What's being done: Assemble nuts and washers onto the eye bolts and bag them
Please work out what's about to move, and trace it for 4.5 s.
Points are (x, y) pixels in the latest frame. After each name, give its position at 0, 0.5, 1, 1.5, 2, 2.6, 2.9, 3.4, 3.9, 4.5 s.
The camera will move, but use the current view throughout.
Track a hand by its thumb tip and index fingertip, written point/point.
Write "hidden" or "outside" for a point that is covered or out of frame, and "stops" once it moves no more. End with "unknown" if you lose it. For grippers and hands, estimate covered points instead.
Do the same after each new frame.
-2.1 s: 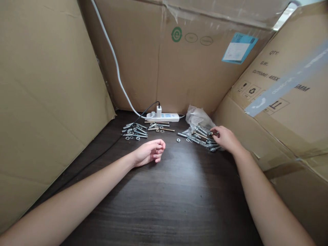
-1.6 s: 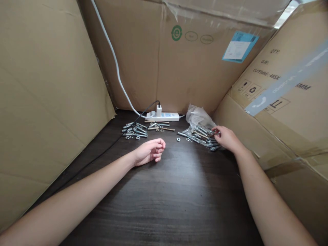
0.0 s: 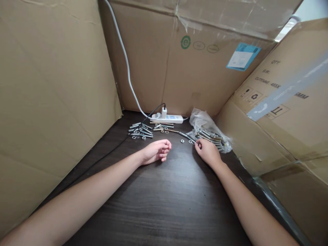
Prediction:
silver sleeved bolt: (189, 137) (187, 135) (189, 128) (182, 135) (176, 136) (180, 135) (179, 138) (179, 141) (176, 146) (178, 148)
left hand: (169, 149)/(169, 149) (169, 148)/(169, 149) (169, 147)/(170, 145) (169, 145)/(172, 143) (170, 145)/(172, 144) (169, 146)/(174, 140) (169, 145)/(174, 140) (172, 147)/(175, 141) (175, 149)/(176, 145) (178, 152)/(177, 153)
right hand: (197, 144)/(197, 145) (192, 141)/(192, 141) (190, 139)/(189, 139) (180, 148)/(177, 147) (178, 148)/(177, 148) (179, 147)/(177, 147) (179, 148)/(178, 148) (178, 149)/(176, 148) (176, 151)/(174, 151) (176, 155)/(176, 147)

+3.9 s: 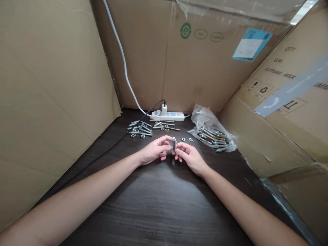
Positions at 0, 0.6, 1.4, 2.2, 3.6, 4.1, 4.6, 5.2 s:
silver sleeved bolt: (174, 146) (176, 147) (174, 141) (175, 141) (176, 148) (170, 152) (172, 149) (173, 150)
flat silver washer: (191, 139) (191, 139) hidden (191, 142) (182, 146) (175, 150) stops
thin split lock washer: (194, 141) (194, 141) (194, 141) (194, 141) (194, 141) (194, 141) (195, 142) (183, 142)
left hand: (174, 148)/(175, 144) (177, 151)/(177, 152) (174, 148)/(172, 148) (174, 148)/(172, 148) (175, 152)/(174, 154) stops
right hand: (175, 150)/(173, 150) (175, 154)/(175, 146) (186, 144)/(184, 140) (191, 143)/(190, 141) (179, 149)/(176, 147) (175, 154)/(170, 149) (195, 142)/(194, 141) (185, 145)/(185, 146)

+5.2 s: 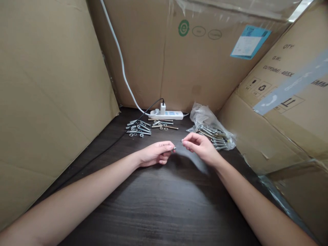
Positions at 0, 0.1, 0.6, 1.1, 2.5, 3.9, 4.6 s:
thin split lock washer: (182, 141) (176, 147) (175, 147) hidden hidden hidden hidden
silver hex nut: hidden hidden hidden hidden (175, 145) (178, 152) (177, 150)
left hand: (175, 148)/(173, 153) (175, 148)/(173, 153) (175, 147)/(172, 152) (175, 146)/(172, 150) (175, 146)/(172, 149) (175, 155)/(176, 155) (175, 154)/(176, 153)
right hand: (184, 143)/(184, 145) (178, 147)/(179, 148) (176, 148)/(175, 149) (177, 149)/(174, 145) (176, 149)/(174, 146) (179, 150)/(182, 159) (179, 150)/(178, 155)

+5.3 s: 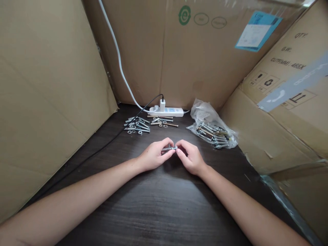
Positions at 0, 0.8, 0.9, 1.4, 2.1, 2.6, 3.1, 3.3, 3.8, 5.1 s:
silver hex nut: (176, 148) (175, 146) (174, 144) (172, 142) (173, 144) (173, 144) (174, 147) (173, 146) (174, 149) (172, 147)
left hand: (174, 152)/(173, 150) (173, 149)/(173, 149) (172, 147)/(172, 147) (171, 145)/(170, 145) (172, 147)/(170, 148) (172, 147)/(170, 148) (172, 150)/(171, 151) (172, 147)/(171, 148) (173, 152)/(170, 153) (172, 148)/(170, 150)
right hand: (177, 150)/(176, 152) (180, 147)/(177, 146) (179, 149)/(175, 144) (177, 148)/(175, 144) (176, 149)/(176, 149) (177, 150)/(175, 148) (178, 149)/(177, 151) (177, 151)/(175, 149) (176, 150)/(178, 153) (176, 150)/(175, 150)

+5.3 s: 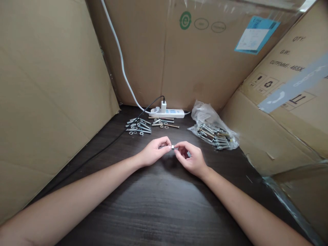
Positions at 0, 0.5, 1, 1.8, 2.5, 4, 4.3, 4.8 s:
left hand: (173, 148)/(171, 150) (173, 150)/(171, 152) (173, 148)/(171, 151) (174, 151)/(172, 152) (174, 150)/(171, 152) (173, 154)/(172, 154) stops

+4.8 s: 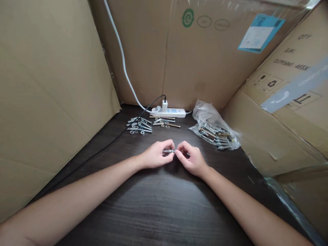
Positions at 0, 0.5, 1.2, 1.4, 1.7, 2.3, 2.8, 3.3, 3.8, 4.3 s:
silver sleeved bolt: (169, 151) (168, 150) (169, 148) (171, 147) (175, 149) (178, 149) (179, 150) stops
left hand: (174, 155)/(173, 155) (174, 154)/(173, 153) (174, 151)/(173, 151) (175, 150)/(176, 147) (177, 152)/(179, 149) (173, 149)/(173, 143) (175, 145)/(165, 153) (176, 149)/(171, 156) (176, 151)/(176, 150) (176, 149)/(174, 154)
right hand: (177, 153)/(179, 154) (176, 156)/(177, 154) (179, 152)/(179, 154) (175, 153)/(175, 152) (170, 155)/(169, 153) (177, 152)/(180, 158) (179, 155)/(187, 159) (181, 144)/(186, 159) stops

